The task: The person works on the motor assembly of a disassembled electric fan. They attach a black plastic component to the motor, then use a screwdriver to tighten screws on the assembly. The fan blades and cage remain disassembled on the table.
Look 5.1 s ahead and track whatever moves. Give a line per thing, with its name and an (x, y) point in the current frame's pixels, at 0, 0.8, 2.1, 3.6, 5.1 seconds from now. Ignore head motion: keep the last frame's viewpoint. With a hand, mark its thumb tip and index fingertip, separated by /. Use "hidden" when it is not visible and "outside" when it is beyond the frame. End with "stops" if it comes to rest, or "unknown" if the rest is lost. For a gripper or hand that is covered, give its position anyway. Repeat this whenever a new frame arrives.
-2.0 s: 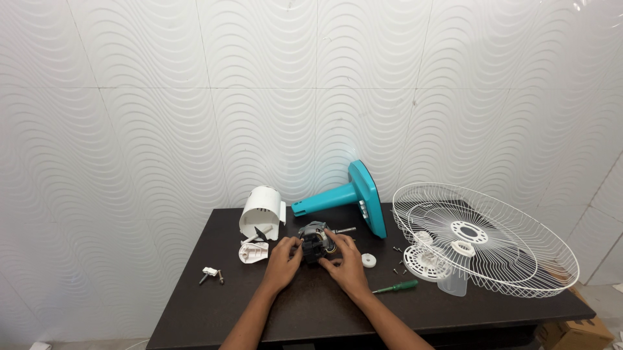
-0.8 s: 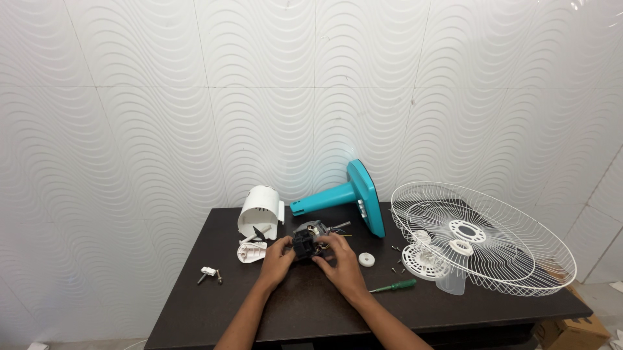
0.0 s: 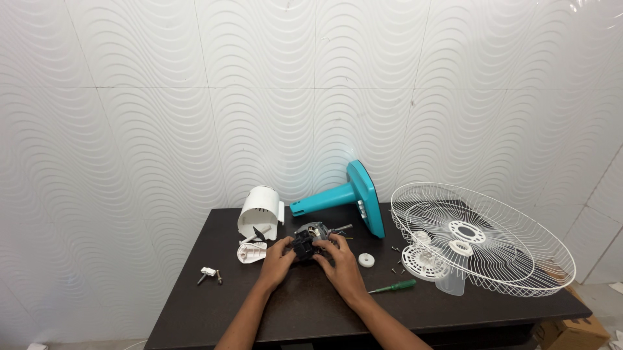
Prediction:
left hand: (297, 248)/(300, 248) (296, 245)/(302, 244) (316, 256)/(307, 246) (320, 257)/(308, 248) (317, 260)/(314, 247)
right hand: (315, 257)/(315, 242) (316, 254)/(316, 230) (347, 261)/(350, 251) (407, 273)/(402, 267) (329, 286)/(324, 280)

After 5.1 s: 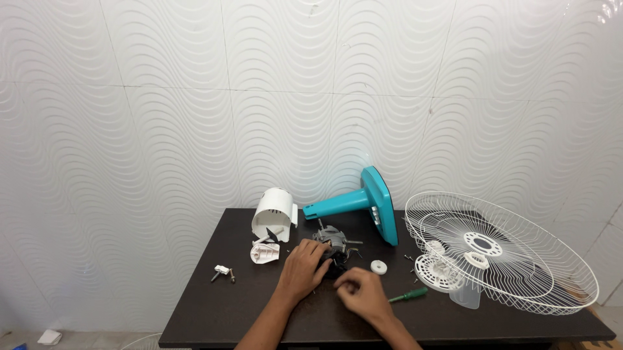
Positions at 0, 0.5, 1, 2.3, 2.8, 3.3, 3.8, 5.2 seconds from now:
left hand: (329, 262)/(327, 249) (312, 244)/(309, 240) (331, 260)/(331, 249) (325, 265)/(331, 251) (325, 265)/(331, 250) (326, 261)/(331, 250) (324, 259)/(325, 252) (324, 262)/(329, 257)
right hand: (340, 288)/(335, 282) (320, 310)/(305, 297) (334, 298)/(325, 292) (349, 265)/(343, 254) (350, 258)/(348, 252) (347, 251)/(347, 243) (344, 254)/(346, 248) (338, 260)/(340, 250)

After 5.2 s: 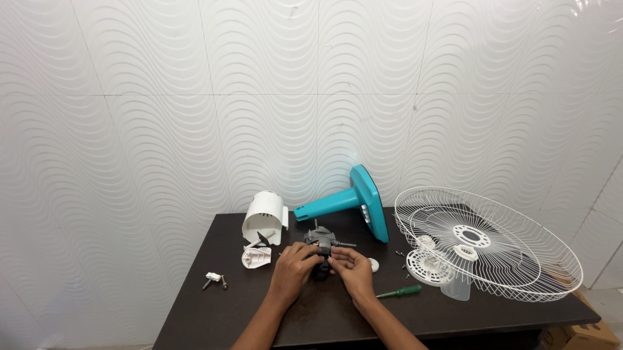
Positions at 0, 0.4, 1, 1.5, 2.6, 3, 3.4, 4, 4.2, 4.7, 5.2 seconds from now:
green screwdriver: (400, 292) (400, 292) (400, 292) (400, 292) (400, 292) (400, 292) (400, 292) (377, 278) (358, 268) (338, 265) (339, 266)
left hand: (315, 263)/(320, 258) (314, 261)/(318, 256) (313, 262)/(317, 256) (314, 258)/(316, 251) (316, 260)/(326, 245) (315, 259)/(321, 242) (315, 258)/(317, 245) (314, 260)/(316, 239) (314, 260)/(315, 237) stops
right hand: (330, 260)/(331, 250) (328, 259)/(329, 250) (328, 257)/(328, 251) (327, 255)/(328, 250) (328, 255)/(328, 245) (351, 254)/(349, 243) (405, 282)/(398, 270) (384, 287)/(383, 278) (360, 276)/(361, 269) (343, 272)/(345, 267) (342, 271)/(344, 266)

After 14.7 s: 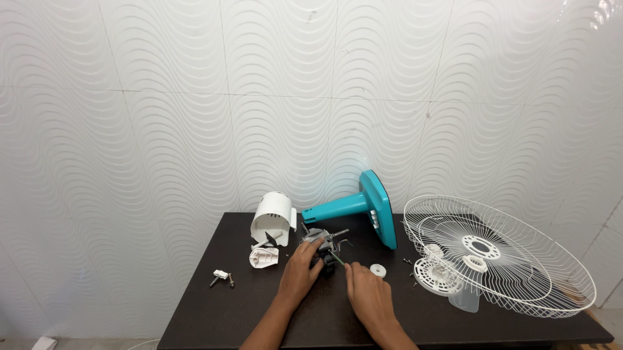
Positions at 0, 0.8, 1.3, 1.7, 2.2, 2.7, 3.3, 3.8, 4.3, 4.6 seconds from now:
left hand: (322, 262)/(322, 237) (321, 262)/(322, 238) (322, 262)/(321, 237) (321, 261)/(321, 236) (321, 260)/(322, 236) (321, 260)/(321, 237) (320, 260)/(321, 236) (319, 258)/(322, 238) (322, 260)/(312, 227) (330, 266)/(313, 230)
right hand: (346, 267)/(353, 276) (344, 270)/(350, 276) (343, 271)/(350, 268) (340, 267)/(349, 269) (343, 263)/(349, 268) (341, 270)/(347, 269) (341, 265)/(349, 265) stops

